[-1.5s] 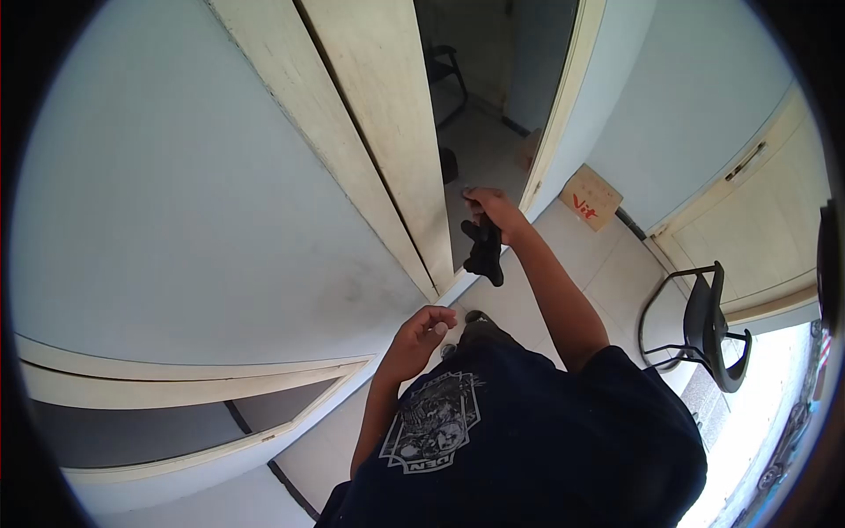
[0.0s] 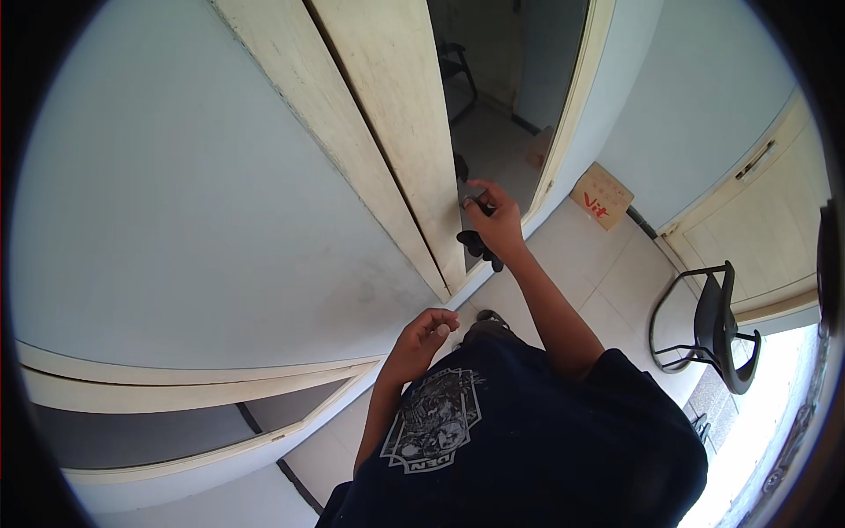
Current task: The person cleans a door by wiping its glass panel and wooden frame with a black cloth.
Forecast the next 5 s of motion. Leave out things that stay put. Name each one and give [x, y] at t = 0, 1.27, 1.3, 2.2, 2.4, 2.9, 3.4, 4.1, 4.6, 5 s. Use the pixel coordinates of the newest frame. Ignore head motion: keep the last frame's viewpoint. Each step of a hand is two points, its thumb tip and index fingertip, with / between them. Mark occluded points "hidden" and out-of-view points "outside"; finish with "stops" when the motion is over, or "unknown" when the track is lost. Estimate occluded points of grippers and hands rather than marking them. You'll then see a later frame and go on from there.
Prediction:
black cloth: [479, 243] [487, 245] [486, 245] [474, 205] [468, 219] [464, 211] [462, 212] [469, 217] [463, 236] [483, 175]
left hand: [445, 325]/[456, 317] [455, 318]/[464, 311] [454, 318]/[463, 312] [455, 312]/[461, 306] [448, 311]/[455, 306] [451, 302]/[459, 299] [445, 301]/[453, 297] [439, 300]/[447, 296] [450, 299]/[458, 295] [451, 304]/[460, 297]
right hand: [470, 202]/[474, 183] [475, 211]/[477, 193] [475, 211]/[478, 193] [482, 168]/[485, 173] [479, 178]/[482, 186] [473, 175]/[475, 191] [469, 185]/[473, 200] [480, 189]/[494, 199] [470, 200]/[496, 208] [457, 166]/[504, 158]

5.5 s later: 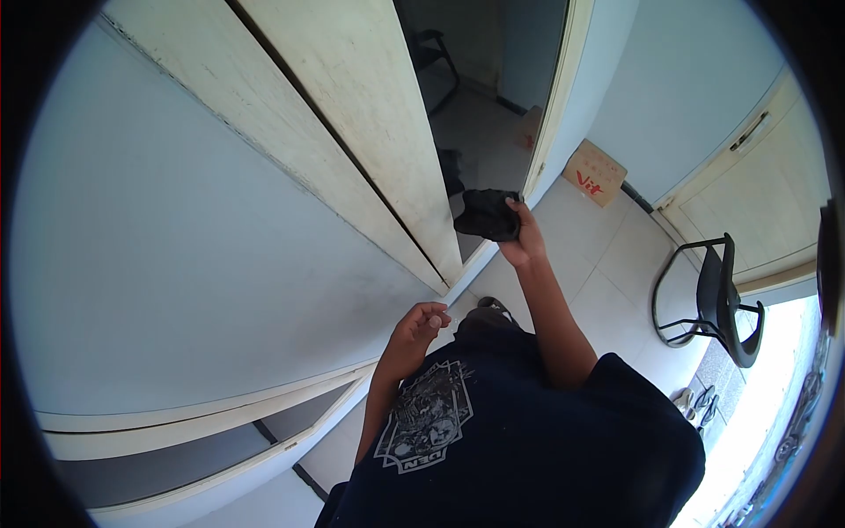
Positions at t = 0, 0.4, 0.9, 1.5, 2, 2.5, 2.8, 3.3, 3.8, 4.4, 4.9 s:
black cloth: [488, 215] [485, 157] [457, 164] [464, 177] [469, 215] [433, 66] [468, 206] outside outside [411, 58] hidden
left hand: [436, 315]/[445, 309] [442, 315]/[450, 310] [436, 307]/[446, 302] [452, 304]/[462, 301] [458, 311]/[465, 308] [460, 310]/[468, 306] [455, 308]/[465, 304] [452, 314]/[464, 307] [446, 317]/[459, 311] [429, 342]/[445, 326] [441, 322]/[457, 307]
right hand: [507, 199]/[495, 198] [510, 155]/[518, 127] [471, 145]/[482, 141] [464, 167]/[482, 167] [485, 196]/[479, 201] [415, 94]/[451, 39] [472, 193]/[485, 193] outside unknown

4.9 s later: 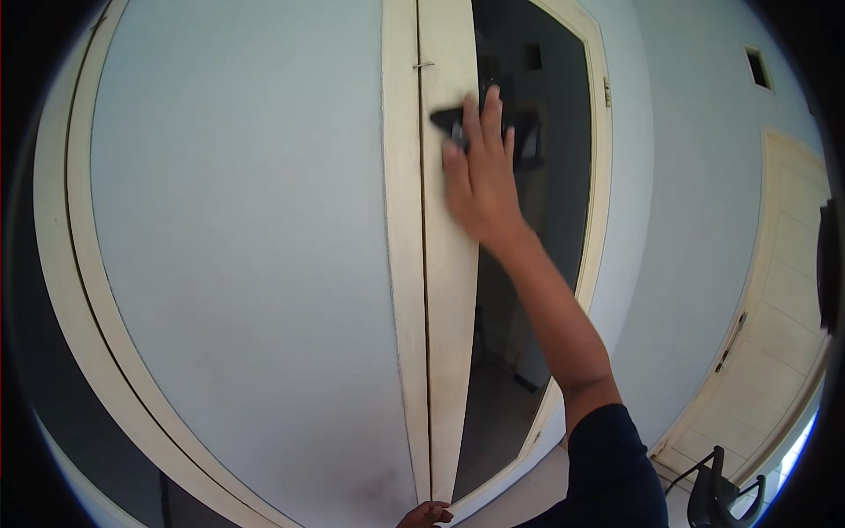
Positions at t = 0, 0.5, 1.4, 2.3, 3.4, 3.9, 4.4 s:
black cloth: [463, 125] [434, 115] [527, 83] [525, 189] [561, 390] [499, 329] [523, 283]
left hand: [439, 506]/[450, 506] [446, 497]/[457, 500] [423, 507]/[432, 507] [438, 506]/[447, 507] [442, 477]/[451, 471] [426, 491]/[434, 489] [421, 492]/[429, 490]
right hand: [451, 148]/[473, 100] [437, 135]/[432, 83] [510, 87]/[524, 57] [521, 191]/[532, 160] [557, 390]/[560, 382] [496, 335]/[514, 306] [522, 290]/[524, 261]

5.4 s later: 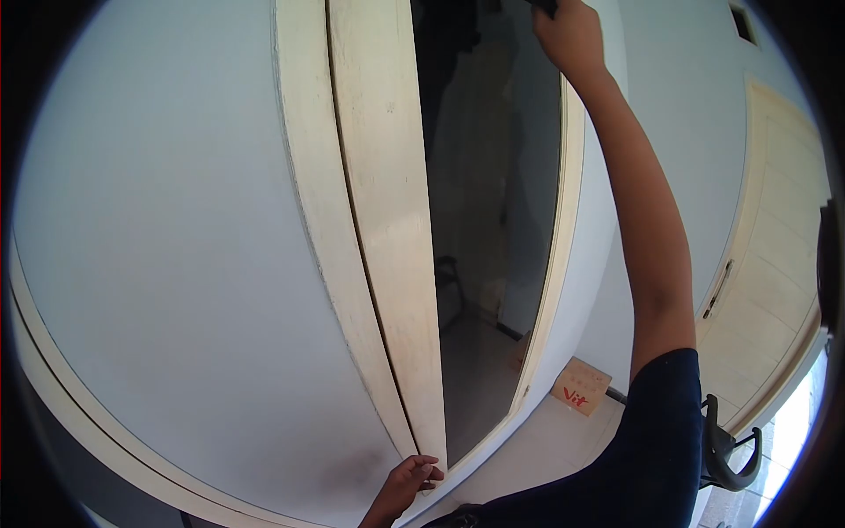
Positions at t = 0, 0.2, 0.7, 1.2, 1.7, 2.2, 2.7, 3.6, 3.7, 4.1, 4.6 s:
black cloth: [543, 7] [468, 36] [478, 460] [462, 484] [472, 471] [547, 262] [547, 245] [550, 172] [550, 176] [547, 212] [569, 217]
left hand: [427, 465]/[436, 462] [427, 467]/[435, 464] [433, 477]/[430, 467] [455, 486]/[454, 487] [463, 496]/[459, 490] [470, 496]/[469, 486] [469, 479]/[470, 472] [476, 465]/[478, 459] [476, 462]/[479, 455] [479, 463]/[481, 457] [486, 452]/[489, 448]
right hand: [539, 3]/outside [484, 50]/[478, 17] [479, 460]/[477, 449] [464, 484]/[463, 485] [471, 459]/[474, 451] [557, 255]/[559, 246] [552, 238]/[553, 227] [554, 133]/[557, 137] [553, 144]/[559, 146] [556, 184]/[556, 166] [566, 196]/[560, 174]

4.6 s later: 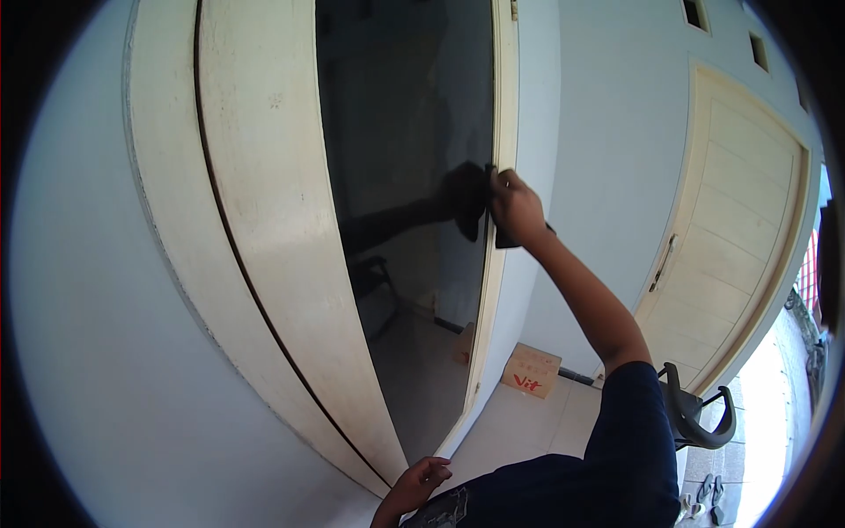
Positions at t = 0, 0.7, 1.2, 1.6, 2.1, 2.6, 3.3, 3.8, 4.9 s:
black cloth: [503, 218] [496, 207] [490, 146] [481, 149] [476, 281] [458, 486] [418, 374] [414, 361] [409, 384]
left hand: [446, 470]/[449, 463] [440, 475]/[442, 468] [438, 475]/[440, 468] [448, 468]/[451, 463] [449, 474]/[453, 468] [428, 496]/[428, 487] [399, 527]/[401, 519] outside/[406, 524] outside
right hand: [498, 195]/[491, 172] [500, 179]/[490, 153] [492, 108]/[484, 86] [482, 119]/[473, 100] [486, 275]/[478, 251] [455, 462]/[449, 461] [413, 347]/[397, 327] [411, 329]/[389, 307] [404, 370]/[388, 364]

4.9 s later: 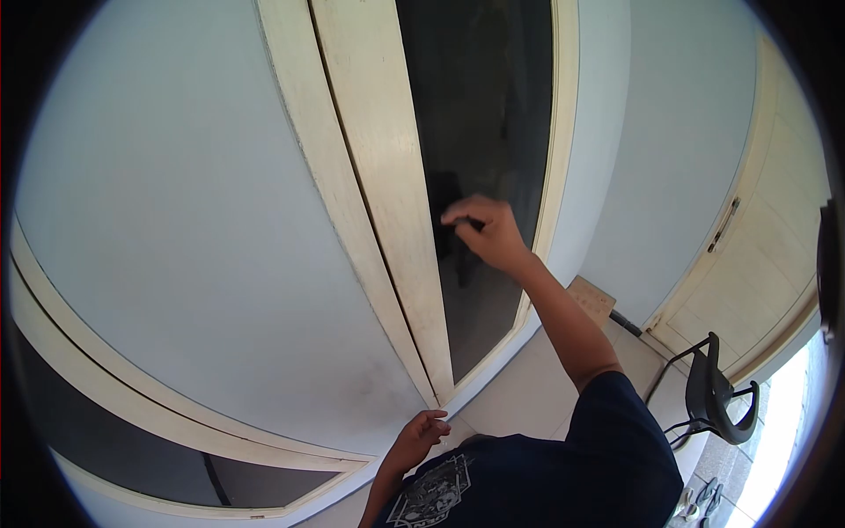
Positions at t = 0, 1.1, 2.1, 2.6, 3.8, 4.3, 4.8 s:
black cloth: [469, 238] [457, 401] [399, 295] [410, 296] outside outside [292, 3]
left hand: [443, 425]/[446, 417] [461, 414]/[458, 396] [448, 405]/[454, 404] [413, 421]/[422, 422] [434, 407]/[444, 403] [435, 404]/[443, 401] [426, 397]/[437, 395]
right hand: [466, 224]/[452, 216] [445, 379]/[441, 369] [403, 292]/[400, 263] [406, 291]/[416, 260] outside outside [259, 16]/outside

